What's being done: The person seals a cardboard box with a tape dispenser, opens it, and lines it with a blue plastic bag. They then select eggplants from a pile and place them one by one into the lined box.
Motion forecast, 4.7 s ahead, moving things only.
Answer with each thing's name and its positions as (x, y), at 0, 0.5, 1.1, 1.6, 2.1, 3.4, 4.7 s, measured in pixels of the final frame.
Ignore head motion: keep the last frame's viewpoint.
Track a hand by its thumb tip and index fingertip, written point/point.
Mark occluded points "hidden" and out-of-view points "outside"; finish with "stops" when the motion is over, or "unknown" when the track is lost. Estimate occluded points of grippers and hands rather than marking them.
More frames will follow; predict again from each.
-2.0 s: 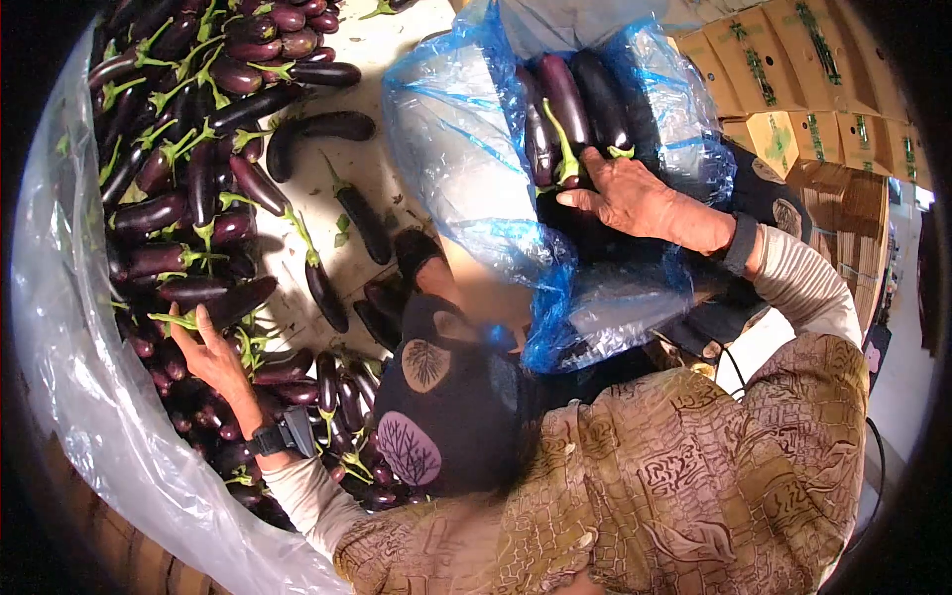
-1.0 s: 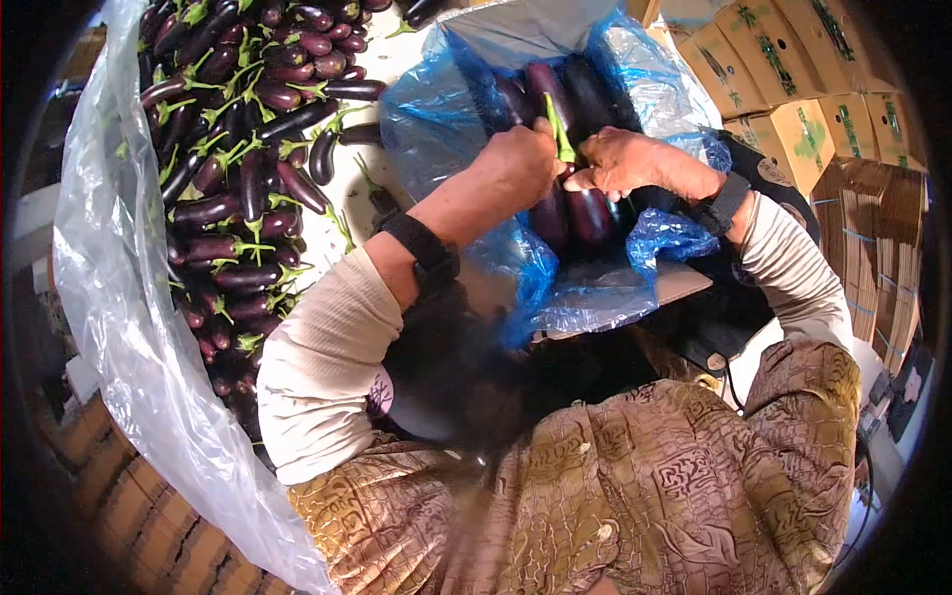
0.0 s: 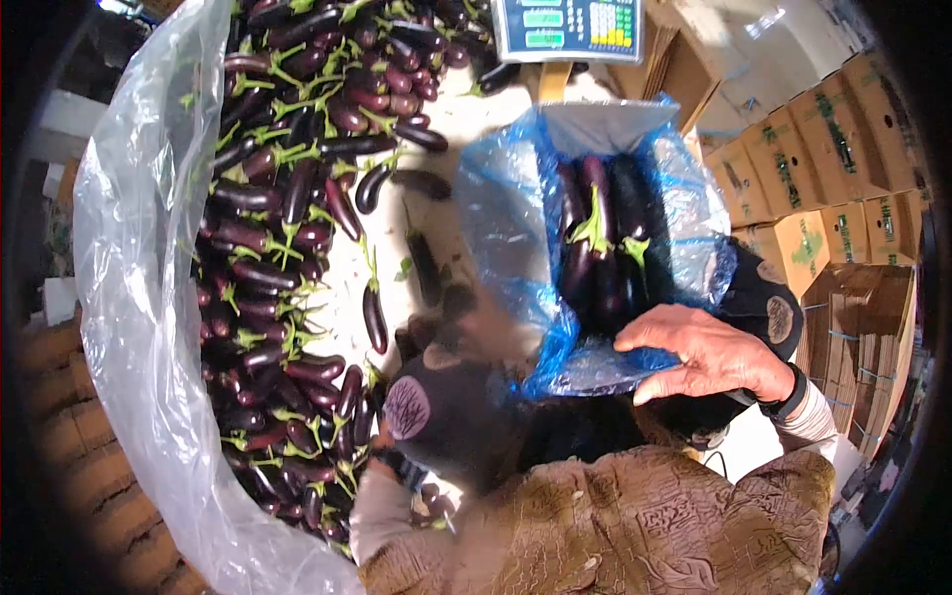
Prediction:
left hand: (418, 366)/(422, 361) (465, 379)/(465, 378) (463, 386)/(463, 387) (460, 401)/(461, 399) (371, 397)/(366, 390) (313, 327)/(302, 323) (269, 385)/(261, 375)
right hand: (642, 405)/(631, 352) (676, 258)/(673, 244) (666, 291)/(662, 266) (648, 294)/(644, 275) (613, 296)/(607, 279) (613, 298)/(613, 290) (610, 302)/(616, 288)

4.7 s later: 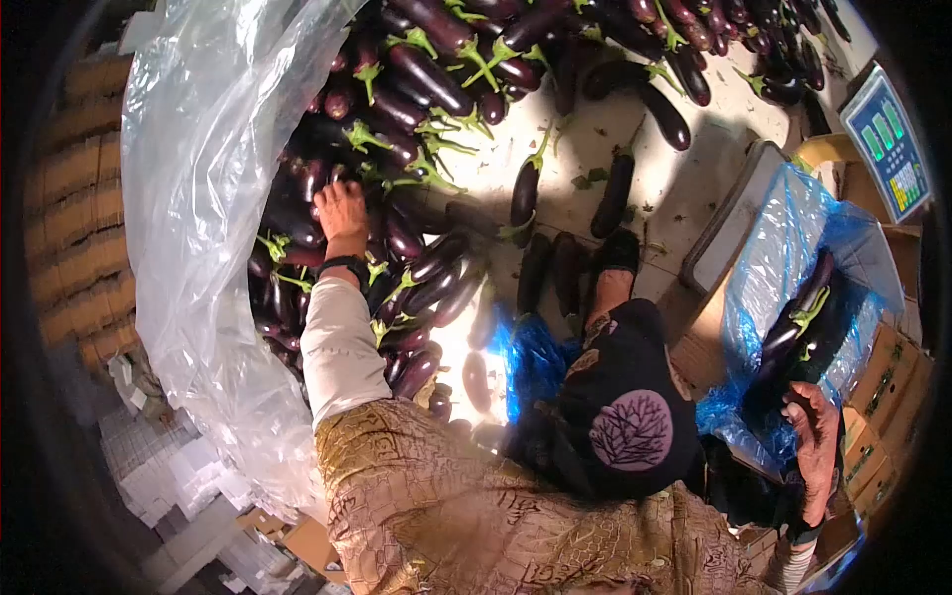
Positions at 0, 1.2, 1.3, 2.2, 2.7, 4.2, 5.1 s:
long-stemmed dark eggplant: (348, 207) (870, 455) (878, 452) (788, 372) stops
blue plastic liner bag: (796, 320) (796, 320) (796, 320) (807, 342) (864, 395) (801, 343) (774, 336)
left hand: (353, 202)/(349, 186) (869, 492)/(894, 379) (865, 486)/(895, 407) (736, 468)/(754, 454) (794, 491)/(839, 457) (839, 227)/(851, 210) (821, 343)/(838, 337)

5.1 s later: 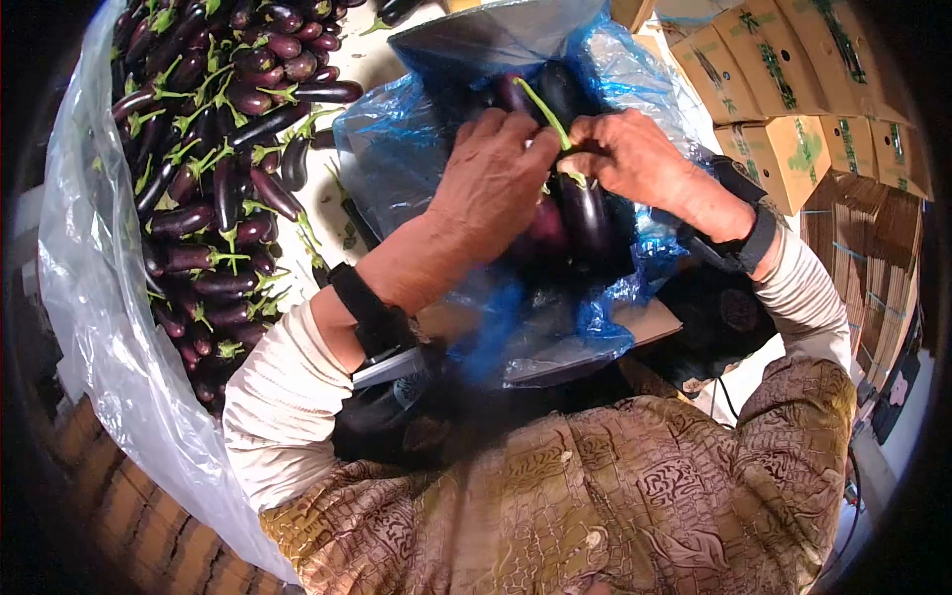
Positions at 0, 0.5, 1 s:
left hand: (532, 174)/(549, 140) (511, 168)/(514, 124) (507, 154)/(510, 109)
right hand: (571, 164)/(581, 149) (541, 164)/(561, 147) (544, 170)/(570, 149)

